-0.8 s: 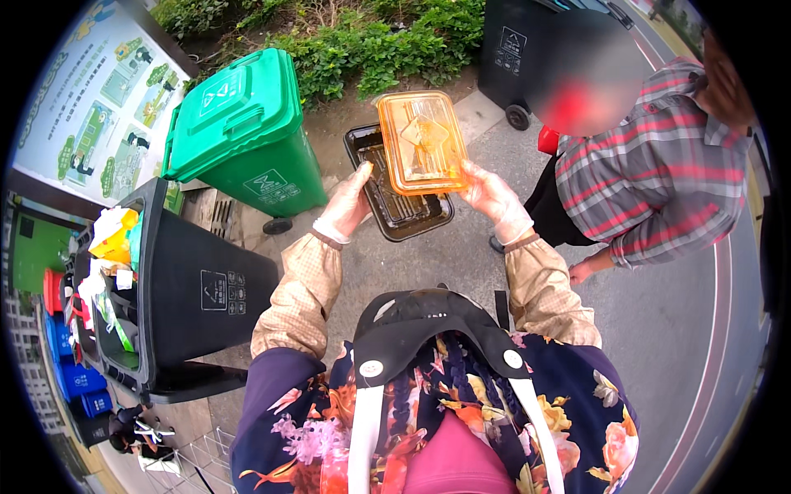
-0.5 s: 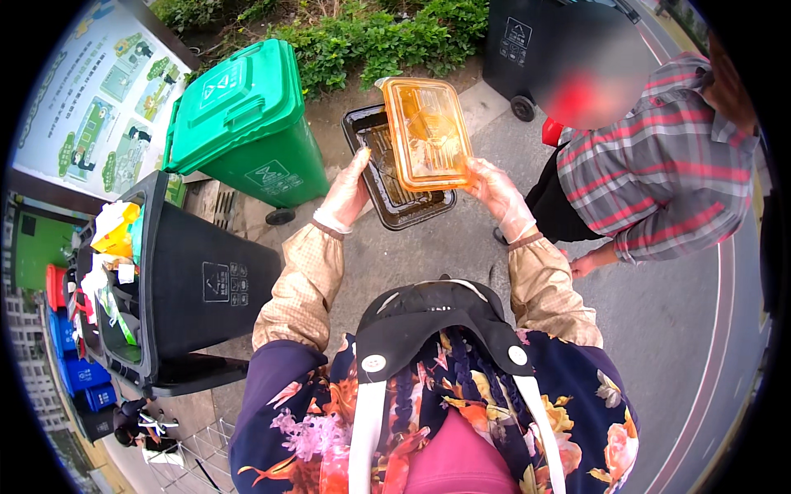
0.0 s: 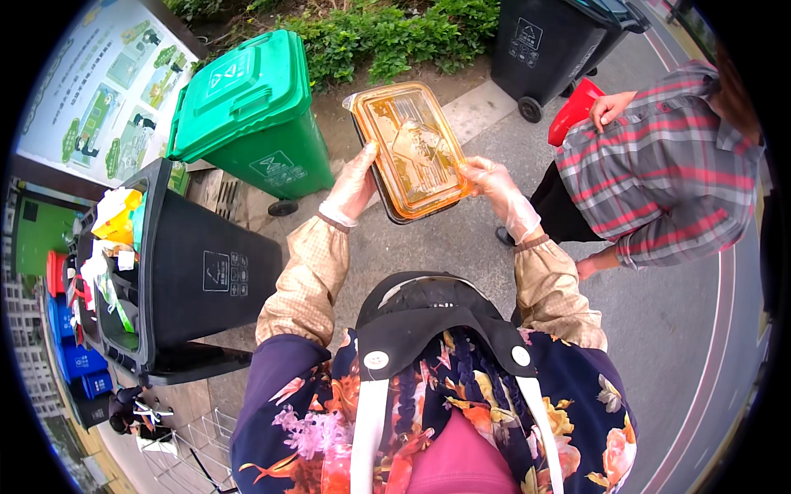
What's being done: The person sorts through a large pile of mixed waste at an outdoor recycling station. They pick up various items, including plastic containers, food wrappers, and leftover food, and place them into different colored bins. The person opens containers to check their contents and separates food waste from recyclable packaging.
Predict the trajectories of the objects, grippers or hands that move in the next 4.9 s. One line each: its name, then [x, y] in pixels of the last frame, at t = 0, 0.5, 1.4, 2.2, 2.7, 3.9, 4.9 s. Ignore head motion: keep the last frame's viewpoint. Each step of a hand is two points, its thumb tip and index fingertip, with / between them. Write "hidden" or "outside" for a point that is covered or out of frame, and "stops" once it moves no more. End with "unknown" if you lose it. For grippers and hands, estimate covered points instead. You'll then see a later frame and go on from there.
black plastic takeaway tray: [408, 158] [394, 152] [359, 148] [427, 148] [396, 161] [393, 133] [408, 142]
clear orange-stained plastic lid: [412, 148] [394, 148] [359, 146] [426, 146] [395, 158] [392, 131] [409, 139]
left hand: [370, 145]/[385, 139] [361, 144]/[374, 136] [330, 139]/[343, 144] [390, 150]/[385, 143] [381, 170]/[393, 171] [383, 151]/[387, 146] [404, 164]/[394, 150]
right hand: [460, 168]/[457, 168] [438, 170]/[439, 162] [379, 143]/[367, 141] [432, 153]/[433, 147] [415, 158]/[404, 159] [438, 154]/[445, 159] [454, 142]/[456, 143]

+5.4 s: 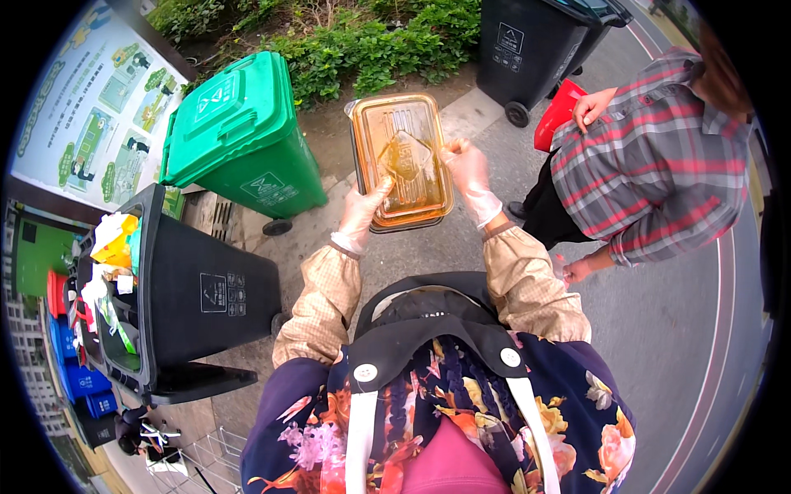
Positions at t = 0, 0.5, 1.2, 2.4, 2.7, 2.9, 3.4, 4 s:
clear orange-stained plastic lid: [402, 159] [426, 135] [394, 158] [393, 154] [392, 151] [388, 147] [397, 160] [390, 159]
left hand: [389, 183]/[383, 173] [389, 168]/[384, 165] [359, 173]/[379, 163] [364, 162]/[375, 156] [359, 156]/[359, 156] [355, 155]/[359, 156] [363, 166]/[361, 166] [365, 164]/[351, 164]
right hand: [442, 151]/[449, 154] [450, 122]/[452, 123] [369, 163]/[373, 160] [437, 152]/[429, 144] [441, 151]/[432, 147] [442, 151]/[430, 148] [437, 155]/[427, 149] [429, 157]/[415, 153]

